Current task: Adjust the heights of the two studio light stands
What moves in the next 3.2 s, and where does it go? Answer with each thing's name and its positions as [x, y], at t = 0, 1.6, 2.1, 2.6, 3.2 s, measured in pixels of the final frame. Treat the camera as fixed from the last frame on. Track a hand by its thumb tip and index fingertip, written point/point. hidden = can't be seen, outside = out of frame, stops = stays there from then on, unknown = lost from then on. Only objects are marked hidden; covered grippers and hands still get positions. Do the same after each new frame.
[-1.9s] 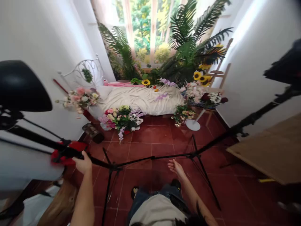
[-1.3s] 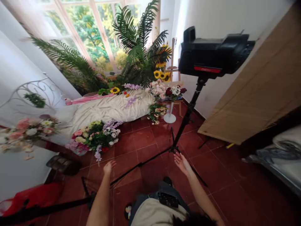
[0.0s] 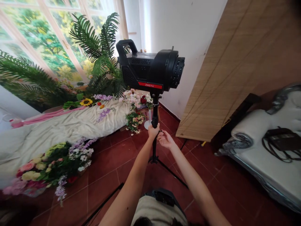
right hand: [162, 131]/[163, 133] [150, 124]/[152, 122] [151, 126]/[155, 122] [153, 126]/[153, 122] [152, 120]/[153, 115]

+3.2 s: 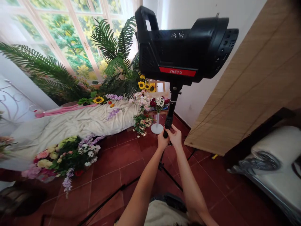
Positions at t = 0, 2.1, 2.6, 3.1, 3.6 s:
black light stand with ZHEYU LED light: [171, 113] [173, 106] [172, 105] [173, 106] [172, 109]
right hand: [166, 129]/[167, 123] [173, 141]/[173, 147] stops

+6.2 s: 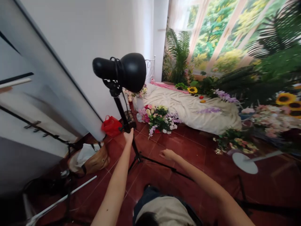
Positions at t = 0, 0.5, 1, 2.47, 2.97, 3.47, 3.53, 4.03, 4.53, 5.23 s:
black light stand with dome lamp: [122, 113] [125, 116] [124, 115] [124, 114] [124, 114] [124, 114] [124, 114] [123, 115] [123, 114] [122, 106]
right hand: [161, 155]/[162, 156] [135, 134]/[131, 128] [134, 126]/[133, 129] unknown

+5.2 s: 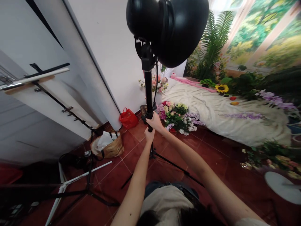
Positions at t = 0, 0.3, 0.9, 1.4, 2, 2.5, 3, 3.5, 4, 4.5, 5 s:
black light stand with dome lamp: [149, 100] [149, 96] stops
right hand: [146, 118]/[148, 115] [143, 112]/[145, 108] [141, 101]/[143, 99] [144, 102]/[145, 97] [158, 129]/[154, 124] [156, 125]/[154, 127] [153, 124]/[157, 128] [153, 125]/[155, 127] [156, 126]/[154, 125] stops

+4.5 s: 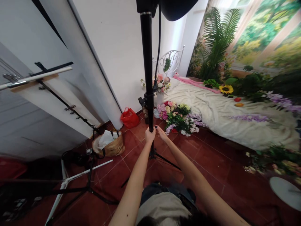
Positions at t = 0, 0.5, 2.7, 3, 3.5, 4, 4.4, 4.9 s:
black light stand with dome lamp: [150, 94] [150, 94] [151, 95] [148, 95] [146, 99] [190, 151] hidden hidden
left hand: [154, 127]/[154, 127] [155, 127]/[155, 128] [154, 129]/[153, 128] [154, 127]/[153, 128] [158, 125]/[152, 128] [238, 158]/[229, 155] outside unknown
right hand: [157, 127]/[154, 125] [157, 126]/[154, 127] [155, 126]/[157, 131] [170, 136]/[169, 137] [259, 208]/[254, 206] outside unknown

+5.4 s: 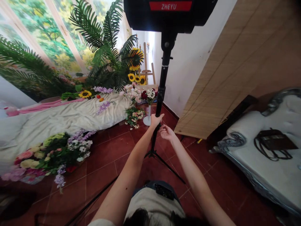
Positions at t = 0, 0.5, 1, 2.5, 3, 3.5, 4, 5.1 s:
black light stand with ZHEYU LED light: [161, 94] [161, 94] [161, 93] [160, 94] [162, 90] [160, 96] [158, 104] [159, 107]
left hand: [164, 114]/[161, 118] [162, 114]/[160, 118] [162, 114]/[160, 118] [162, 115]/[160, 118] [162, 116]/[160, 118] [161, 121]/[159, 121] stops
right hand: [163, 125]/[164, 127] [163, 126]/[168, 126] [161, 126]/[163, 128] [161, 127]/[163, 118] [154, 96]/[160, 90] unknown

